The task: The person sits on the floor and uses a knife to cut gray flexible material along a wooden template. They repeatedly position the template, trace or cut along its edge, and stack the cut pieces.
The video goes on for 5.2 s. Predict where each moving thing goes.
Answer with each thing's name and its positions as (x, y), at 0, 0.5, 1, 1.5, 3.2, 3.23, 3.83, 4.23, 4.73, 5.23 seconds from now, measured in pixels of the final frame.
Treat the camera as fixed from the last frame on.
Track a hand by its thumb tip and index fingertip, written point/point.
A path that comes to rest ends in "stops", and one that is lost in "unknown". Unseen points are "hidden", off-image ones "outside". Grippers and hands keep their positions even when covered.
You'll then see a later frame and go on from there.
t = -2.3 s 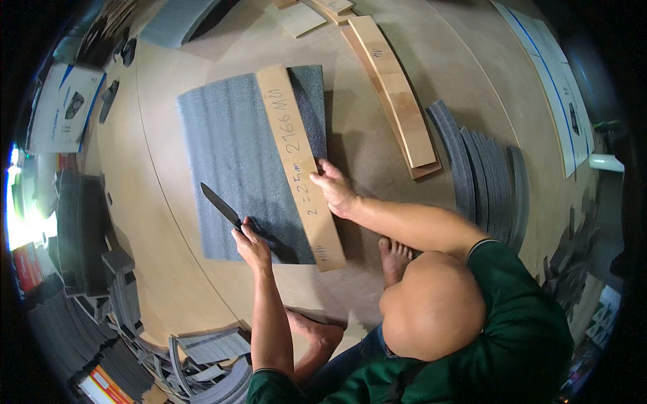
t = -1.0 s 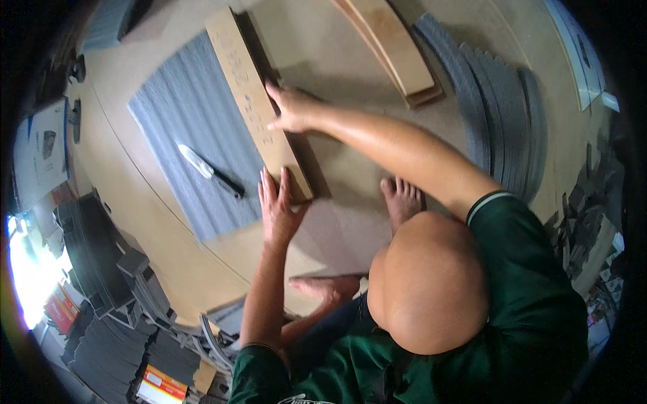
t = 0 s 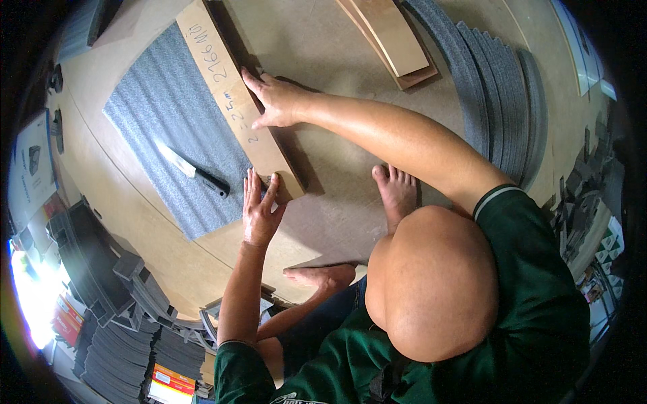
black-handled knife: (193, 171) (193, 171) (193, 171) (193, 171) (193, 171) (193, 171) (191, 93) (194, 32) (217, 50) (287, 181)
wooden template with handwriting: (239, 101) (238, 101) (237, 97) (236, 93) (244, 101) (244, 101) (247, 93) (250, 74) (256, 78) (251, 92)
left hand: (281, 203)/(276, 174) (282, 201)/(277, 173) (281, 201)/(276, 174) (281, 201)/(276, 174) (222, 178)/(207, 187) (217, 175)/(205, 188) (203, 108)/(204, 110) (197, 41)/(205, 51) (220, 59)/(225, 72) (294, 197)/(291, 205)
right hand: (254, 130)/(247, 69) (255, 130)/(247, 68) (255, 129)/(247, 71) (257, 131)/(238, 69) (274, 131)/(223, 73) (274, 131)/(223, 73) (281, 130)/(233, 76) (282, 133)/(241, 77) (285, 136)/(246, 81) (284, 130)/(237, 74)

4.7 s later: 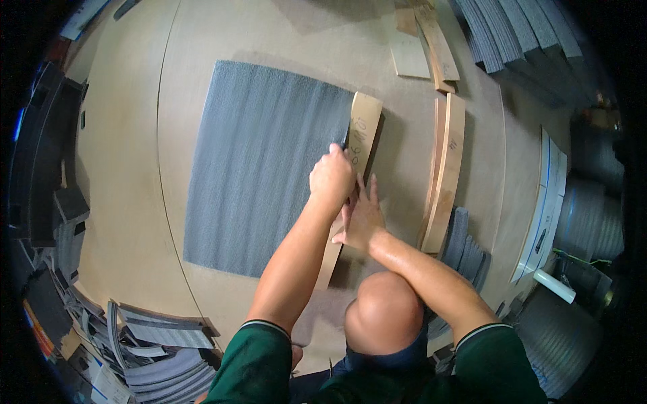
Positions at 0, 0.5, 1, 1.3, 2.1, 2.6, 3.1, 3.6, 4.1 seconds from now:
black-handled knife: (346, 139) (308, 267) (277, 314) (269, 222) (263, 197) (279, 208) (240, 186) stops
wooden template with handwriting: (352, 187) (342, 194) (335, 198) (336, 193) (440, 205) (470, 236) (312, 178) (305, 189) (310, 178)
gray foam sheet: (265, 167) (265, 167) (265, 167) (265, 167) (242, 173) (264, 190) (252, 186) (270, 184) (270, 184)
left hand: (346, 152)/(335, 160) (308, 280)/(298, 284) (280, 325)/(277, 320) (272, 245)/(268, 240) (273, 221)/(269, 220) (280, 225)/(274, 222) (282, 236)/(265, 214) (304, 284)/(303, 252) (290, 270)/(302, 247)
right hand: (337, 239)/(344, 182) (339, 235)/(347, 174) (336, 227)/(349, 167) (331, 217)/(344, 203) (437, 242)/(445, 222) (464, 267)/(467, 252) (325, 212)/(326, 197) (310, 222)/(318, 204) (310, 205)/(333, 168)

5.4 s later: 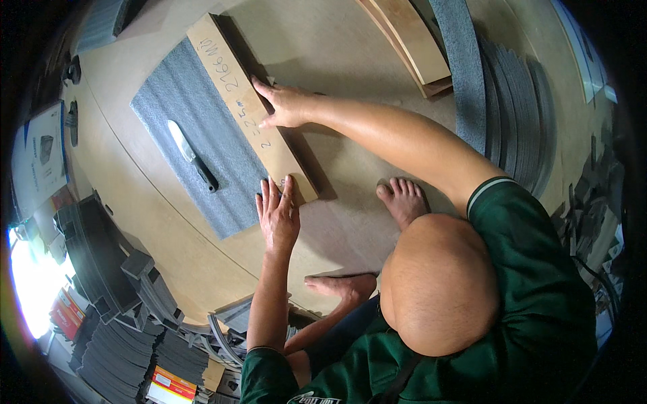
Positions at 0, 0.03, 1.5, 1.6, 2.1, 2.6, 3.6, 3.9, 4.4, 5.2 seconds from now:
black-handled knife: (192, 156) (192, 156) (192, 156) (192, 156) (192, 156) (192, 156) (184, 48) (186, 42) (267, 154) (241, 208)
wooden template with handwriting: (250, 109) (250, 109) (251, 110) (251, 110) (252, 110) (251, 110) (238, 100) (237, 100) (240, 101) (250, 108)
left hand: (292, 205)/(287, 176) (291, 205)/(287, 176) (291, 207)/(287, 178) (291, 206)/(288, 178) (296, 207)/(289, 176) (221, 182)/(202, 186) (216, 63)/(210, 63) (219, 56)/(213, 61) (286, 171)/(278, 178) (272, 225)/(268, 216)
right hand: (260, 129)/(256, 77) (260, 129)/(256, 77) (269, 129)/(225, 80) (270, 127)/(224, 80) (276, 128)/(225, 78) (279, 126)/(227, 74) (284, 126)/(244, 74) (284, 127)/(242, 73) (288, 125)/(239, 72) (276, 134)/(262, 66)

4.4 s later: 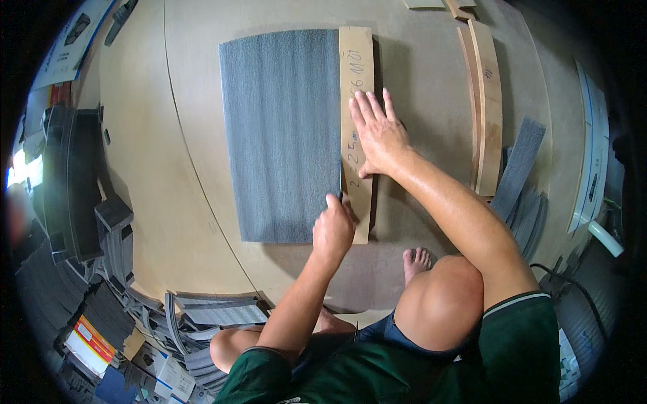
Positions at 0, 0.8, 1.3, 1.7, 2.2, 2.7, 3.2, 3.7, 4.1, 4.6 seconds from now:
black-handled knife: (341, 187) (292, 222) (284, 164) (299, 162) (331, 176) (349, 175) (338, 193) stops
wooden template with handwriting: (357, 134) (358, 143) (346, 136) (492, 175) (504, 218) stops
gray foam sheet: (285, 136) (285, 136) (285, 136) (285, 136) (324, 140) (323, 159) stops
left hand: (344, 207)/(333, 208) (308, 247)/(306, 237) (290, 183)/(288, 178) (303, 186)/(303, 181) (318, 194)/(305, 181) (342, 164)/(322, 141) (448, 181)/(448, 151) outside outside (149, 372)/(171, 400)
right hand: (368, 170)/(356, 100) (353, 171)/(375, 107) (338, 145)/(355, 130) (473, 189)/(484, 176) (473, 224)/(480, 216) (454, 334)/(454, 318) (423, 333)/(418, 311) (414, 393)/(408, 365) outside/(333, 386) outside/(283, 382)

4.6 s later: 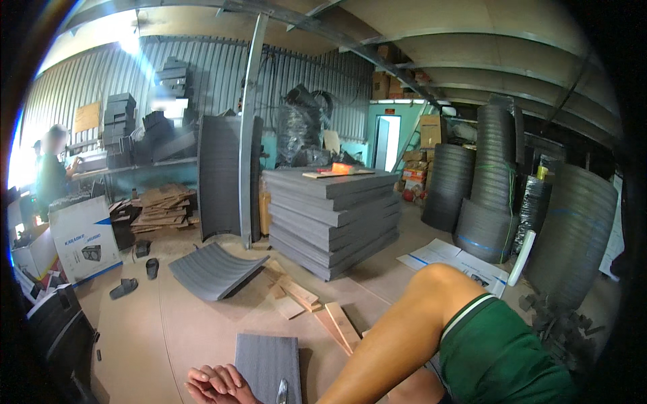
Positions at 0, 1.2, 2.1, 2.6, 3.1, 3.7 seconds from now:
wooden template with handwriting: (384, 360) (384, 360) (384, 360) (384, 360) (384, 360) (391, 373)
gray foam sheet: (268, 369) (268, 369) (268, 369) (268, 369) (258, 382) (264, 387)
left hand: (182, 383)/(200, 378) (190, 372)/(208, 367) (232, 375)/(246, 377) outside outside outside
right hand: outside outside (342, 363)/(330, 359) (298, 381)/(305, 367) (289, 387)/(289, 368) (378, 371)/(393, 344)

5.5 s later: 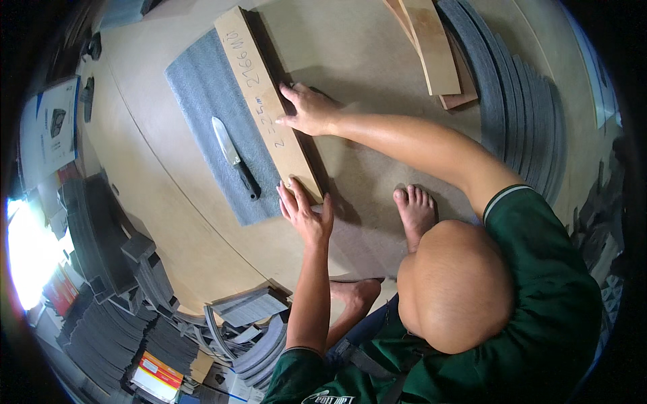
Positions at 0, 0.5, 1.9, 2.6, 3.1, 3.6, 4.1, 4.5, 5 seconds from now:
black-handled knife: (236, 160) (236, 160) (236, 160) (236, 160) (236, 160) (214, 162) (202, 48) (210, 36) (239, 121)
wooden template with handwriting: (268, 104) (268, 108) (269, 109) (270, 111) (270, 110) (277, 107) (288, 89) (281, 59) (277, 84)
left hand: (327, 196)/(289, 179) (317, 207)/(293, 181) (299, 208)/(300, 184) (299, 211)/(297, 186) (302, 205)/(288, 184) (247, 180)/(238, 181) (238, 63)/(235, 65) (240, 47)/(240, 49) (284, 136)/(281, 141)
right hand: (275, 121)/(283, 94) (274, 120)/(276, 76) (278, 122)/(276, 72) (285, 128)/(247, 77) (295, 133)/(248, 79) (301, 135)/(255, 75) (304, 136)/(268, 76) (296, 130)/(270, 80) (306, 129)/(263, 73)

